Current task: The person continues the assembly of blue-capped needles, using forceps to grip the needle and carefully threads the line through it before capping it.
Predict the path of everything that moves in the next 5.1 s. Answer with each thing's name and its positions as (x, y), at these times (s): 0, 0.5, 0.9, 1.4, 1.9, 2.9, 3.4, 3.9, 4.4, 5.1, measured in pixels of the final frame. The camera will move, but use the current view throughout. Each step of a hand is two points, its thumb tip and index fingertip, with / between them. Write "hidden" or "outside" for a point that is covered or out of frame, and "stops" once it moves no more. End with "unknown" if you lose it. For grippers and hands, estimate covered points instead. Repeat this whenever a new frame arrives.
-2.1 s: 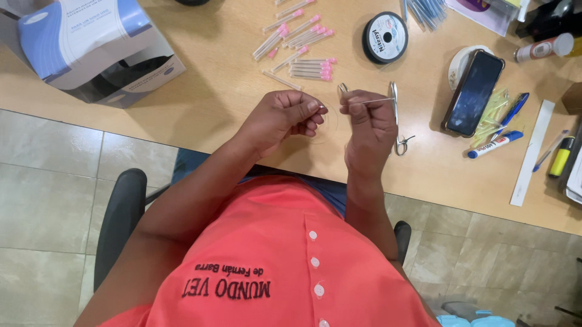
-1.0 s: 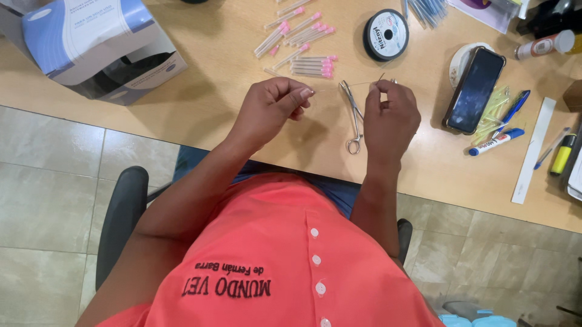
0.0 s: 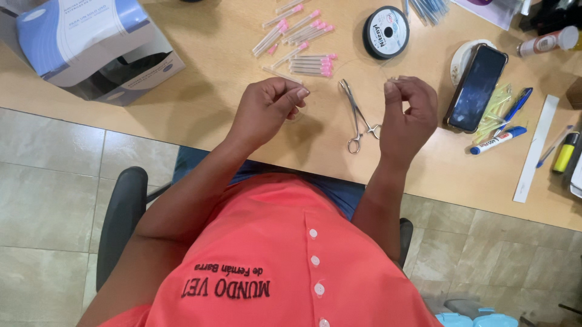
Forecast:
thin metal needle: (393, 80) (399, 79) (404, 78) (409, 79) (414, 79) hidden hidden (325, 117) (331, 126) (334, 133)
length of thin nylon line: (347, 73) (319, 98) (350, 85) (351, 77) (348, 83) (356, 77) (332, 82) (314, 90) (326, 97) (325, 104)
pink plastic needle hub: (306, 92) (307, 93) (307, 94) (304, 93) (302, 92) (272, 54) (258, 36) stops
left hand: (301, 90)/(305, 93) (310, 96)/(314, 100) (304, 90)/(307, 96) (310, 93)/(314, 98) (298, 89)/(301, 95) (248, 26)/(251, 20) (318, 109)/(311, 107) (319, 120)/(316, 119) (331, 131)/(329, 127) (332, 140)/(333, 133)
right hand: (395, 83)/(395, 89) (324, 96)/(324, 98) (396, 85)/(392, 85) (326, 100)/(329, 99) (406, 83)/(402, 85) (376, 87)/(374, 87) (324, 103)/(333, 114) (336, 121)/(334, 96) (338, 122)/(337, 121) (343, 116)/(340, 117)

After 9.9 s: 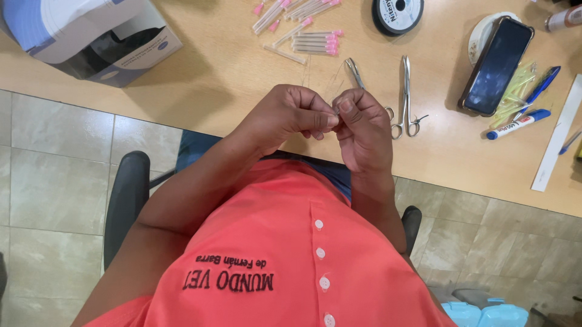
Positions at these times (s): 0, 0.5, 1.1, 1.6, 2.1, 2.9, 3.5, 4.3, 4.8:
steel forceps: (356, 78) (356, 78) (356, 78) (356, 78) (356, 78) (356, 78) (356, 78) (362, 95) (340, 108)
thin metal needle: (336, 116) (336, 115) (336, 118) (336, 116) (336, 116) (335, 118) (324, 95) (319, 88) (331, 93)
length of thin nylon line: (330, 84) (326, 82) (326, 84) (329, 84) (329, 83) (331, 83) (333, 91) (324, 67) (325, 71)
left hand: (333, 125)/(333, 118) (331, 123)/(333, 118) (333, 125)/(334, 118) (332, 124)/(333, 117) (332, 125)/(332, 117) (331, 125)/(334, 118) (325, 97)/(324, 95) (321, 88)/(316, 72) (331, 99)/(319, 88)
right hand: (344, 99)/(343, 106) (343, 101)/(341, 105) (341, 104)/(341, 109) (344, 101)/(340, 104) (343, 100)/(339, 104) (344, 104)/(341, 106) (359, 98)/(358, 92) (364, 132)/(377, 113) (361, 168)/(321, 159)

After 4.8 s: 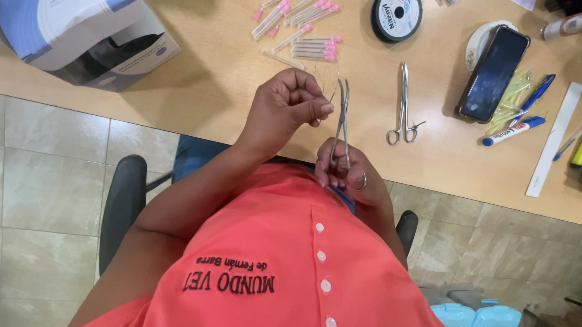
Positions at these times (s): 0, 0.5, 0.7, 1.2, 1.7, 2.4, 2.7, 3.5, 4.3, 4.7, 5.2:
steel forceps: (342, 123) (340, 129) (341, 128) (340, 128) (337, 126) (339, 135) (339, 129) (340, 129) (344, 131) (342, 131) (339, 130)
thin metal needle: (331, 99) (338, 110) (339, 111) (333, 111) (330, 109) (322, 90) (327, 97) (335, 109) stops
length of thin nylon line: (326, 77) (335, 72) (338, 72) (326, 79) (319, 80) (354, 90) (357, 99) (362, 118) (365, 86) (351, 88) (327, 81)
left hand: (331, 106)/(319, 94) (335, 115)/(333, 107) (336, 116)/(335, 108) (327, 118)/(332, 110) (322, 115)/(327, 108) (319, 100)/(322, 92) (321, 107)/(324, 99) (329, 119)/(333, 108) (327, 122)/(331, 111) (329, 120)/(331, 109) (325, 119)/(330, 111)
right hand: (360, 175)/(320, 164) (379, 180)/(316, 173) (381, 179)/(318, 174) (364, 171)/(325, 180) (336, 162)/(321, 183) (370, 181)/(306, 178) (375, 167)/(310, 175) (380, 160)/(326, 179) (380, 158)/(325, 185) (383, 158)/(314, 179) (372, 151)/(326, 182)

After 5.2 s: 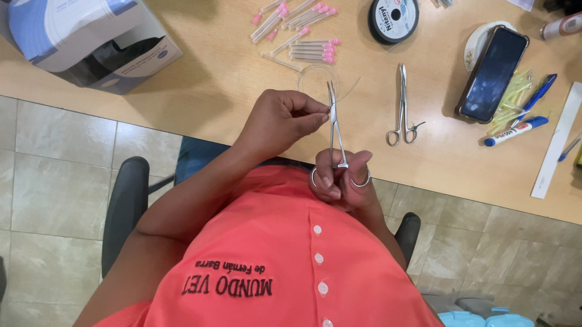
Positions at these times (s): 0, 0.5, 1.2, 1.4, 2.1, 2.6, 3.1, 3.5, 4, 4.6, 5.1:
steel forceps: (335, 127) (337, 129) (337, 146) (335, 147) (332, 151) (334, 150) (333, 148) (335, 150) (336, 145) (340, 151) (374, 133)
thin metal needle: (329, 111) (328, 106) (325, 112) (325, 114) (322, 119) (322, 120) (323, 116) (321, 114) (323, 111) (316, 105) (310, 93)
length of thin nylon line: (325, 82) (324, 81) (321, 88) (321, 89) (321, 95) (321, 98) (317, 97) (323, 100) (322, 97) (323, 95) (324, 86)
left hand: (323, 119)/(328, 111) (321, 116)/(326, 106) (319, 120)/(325, 114) (318, 122)/(326, 116) (314, 128)/(323, 120) (311, 129)/(322, 120) (312, 127)/(324, 116) (315, 121)/(322, 111) (314, 117)/(323, 110) (308, 111)/(318, 102) (306, 103)/(314, 86)
right hand: (370, 150)/(325, 182) (377, 154)/(318, 180) (318, 185)/(329, 181) (314, 180)/(325, 183) (313, 183)/(325, 183) (314, 181)/(326, 184) (312, 182)/(321, 181) (316, 189)/(326, 182) (314, 178)/(327, 180) (321, 188)/(337, 174) (353, 170)/(393, 139)

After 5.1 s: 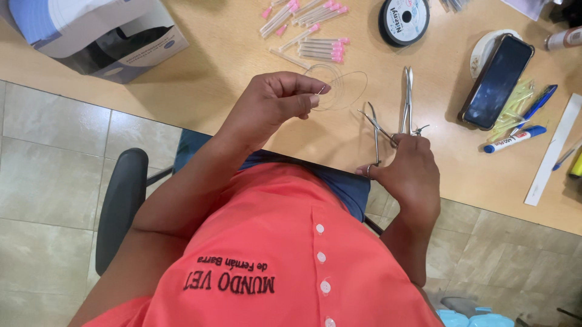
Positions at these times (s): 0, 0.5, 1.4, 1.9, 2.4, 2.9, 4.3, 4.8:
steel forceps: (378, 134) (376, 163) stops
thin metal needle: (319, 93) (331, 106) (337, 123) (333, 122) (330, 124) (334, 134) (336, 124) (330, 88)
length of thin nylon line: (335, 86) (338, 86) (326, 90) (338, 89) (337, 121) (344, 127) (343, 126) (334, 97)
left hand: (315, 102)/(323, 85) (326, 117)/(328, 78) (330, 128)/(336, 127) (330, 132)/(334, 130) (333, 129)/(346, 111) (331, 141)/(348, 120) (326, 136)/(346, 114) (324, 101)/(338, 75)
right hand: (356, 171)/(396, 141) (355, 128)/(362, 122) (352, 109)/(347, 114) (363, 103)/(360, 107) (342, 123)/(333, 121) (359, 115)/(352, 109) (359, 96)/(356, 97) (335, 109)/(333, 108)

